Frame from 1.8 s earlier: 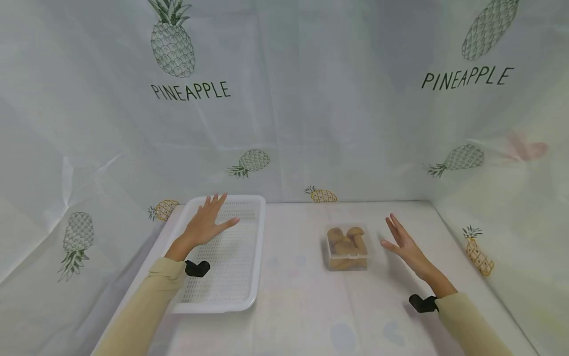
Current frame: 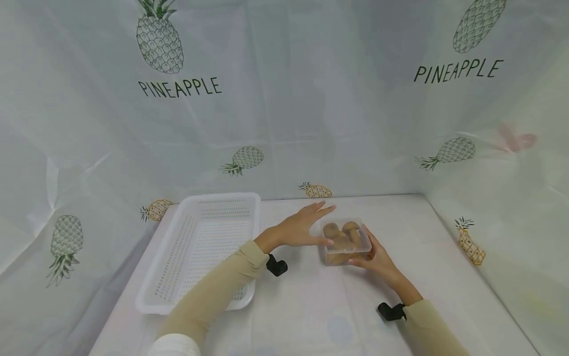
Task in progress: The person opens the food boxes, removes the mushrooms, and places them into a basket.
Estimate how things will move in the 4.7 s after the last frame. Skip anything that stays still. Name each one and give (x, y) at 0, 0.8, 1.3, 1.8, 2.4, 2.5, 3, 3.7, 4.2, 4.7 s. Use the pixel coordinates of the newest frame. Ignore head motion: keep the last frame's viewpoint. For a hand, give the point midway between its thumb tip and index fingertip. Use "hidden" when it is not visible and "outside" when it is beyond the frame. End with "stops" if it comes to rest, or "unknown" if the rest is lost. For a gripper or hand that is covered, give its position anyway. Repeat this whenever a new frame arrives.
left hand: (336, 226) (363, 244) (361, 246) (364, 250) (365, 248) (365, 248) (361, 242) (347, 206) (337, 196) (326, 190)

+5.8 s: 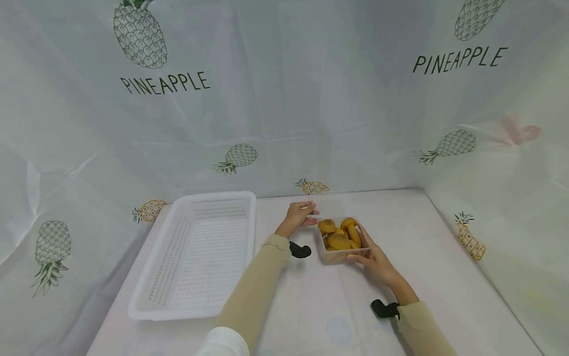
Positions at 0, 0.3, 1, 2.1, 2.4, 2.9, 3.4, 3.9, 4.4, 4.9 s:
small yellow-brown mushroom: (327, 227) (327, 227) (327, 227) (327, 227) (327, 227) (327, 228) (327, 225) (325, 216) (308, 204) (274, 193)
left hand: (316, 204) (316, 205) (314, 197) (337, 221) (335, 227) (335, 230) (337, 226) (334, 216) (313, 202) (277, 189)

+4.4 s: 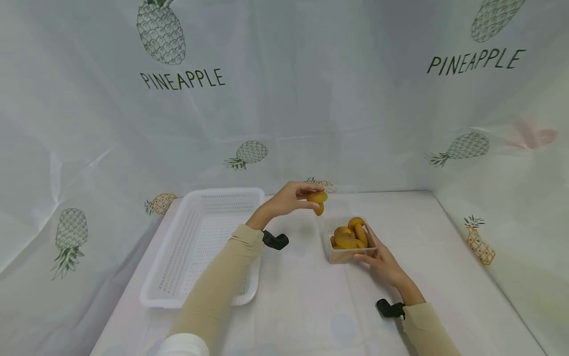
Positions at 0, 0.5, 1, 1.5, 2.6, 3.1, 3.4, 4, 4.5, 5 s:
small yellow-brown mushroom: (317, 202) (284, 189) (255, 196) (243, 198) (228, 218) (245, 219) stops
left hand: (323, 200) (288, 186) (256, 191) (244, 194) (230, 216) (237, 209) (247, 204) (295, 206) (338, 222) (355, 242)

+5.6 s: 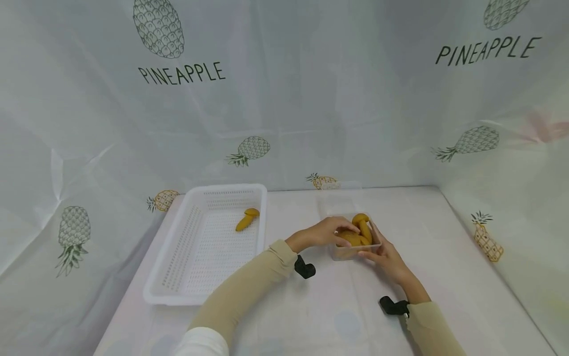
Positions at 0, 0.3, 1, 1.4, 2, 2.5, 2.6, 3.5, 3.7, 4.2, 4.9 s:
long yellow-brown mushroom: (351, 238) (351, 237) (340, 218) (312, 201) (263, 199) (239, 220) (236, 222) (223, 244) stops
left hand: (359, 242) (359, 241) (347, 211) (315, 192) (265, 189) (240, 211) (238, 214) (230, 234) (235, 225) (269, 204) (331, 213)

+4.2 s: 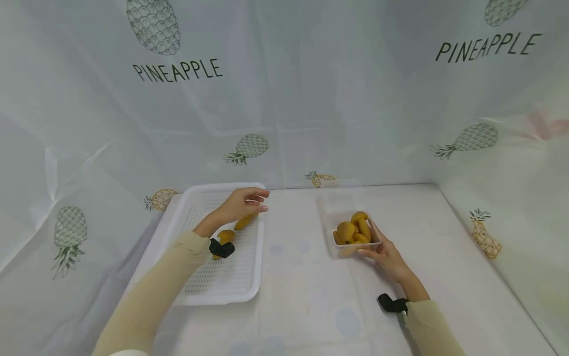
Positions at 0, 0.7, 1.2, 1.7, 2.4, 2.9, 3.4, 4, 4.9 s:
thick yellow-brown mushroom: (346, 231) (346, 231) (346, 231) (347, 231) (347, 231) (348, 229) (345, 222) (334, 213) (277, 199)
left hand: (267, 203) (330, 212) (352, 227) (354, 236) (356, 236) (356, 234) (352, 225) (338, 216) (278, 199)

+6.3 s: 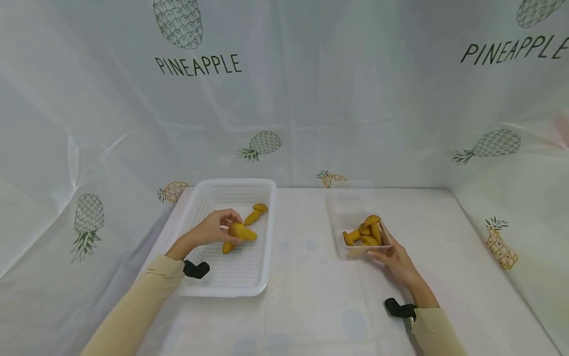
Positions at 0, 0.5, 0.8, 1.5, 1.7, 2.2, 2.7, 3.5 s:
thick yellow-brown mushroom: (242, 232) (242, 267) stops
left hand: (240, 235) (242, 232) (252, 222) (298, 198) (317, 200) (349, 211) (369, 216) (385, 223)

